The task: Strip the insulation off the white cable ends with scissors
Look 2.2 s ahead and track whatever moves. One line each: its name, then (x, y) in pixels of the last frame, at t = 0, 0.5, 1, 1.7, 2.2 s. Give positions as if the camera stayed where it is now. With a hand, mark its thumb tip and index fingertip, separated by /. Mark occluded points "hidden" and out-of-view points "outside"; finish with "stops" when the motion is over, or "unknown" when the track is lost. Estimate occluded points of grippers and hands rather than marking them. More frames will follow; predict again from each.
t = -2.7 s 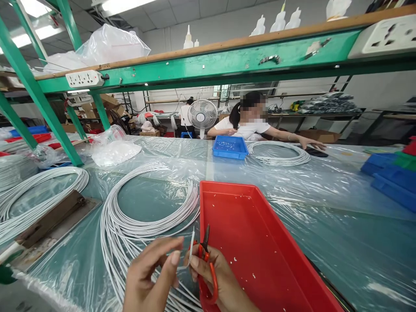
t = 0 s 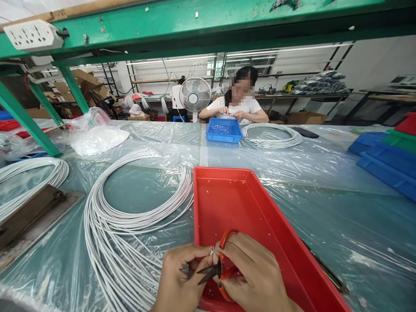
red-handled scissors: (221, 267) (235, 261) (225, 255) stops
white cable: (211, 255) (203, 246) stops
left hand: (216, 256)/(224, 256) (208, 245)/(213, 245) (205, 242)/(213, 245) (205, 245)/(213, 260) (205, 246)/(212, 263)
right hand: (223, 251)/(217, 262) (223, 254)/(223, 246) stops

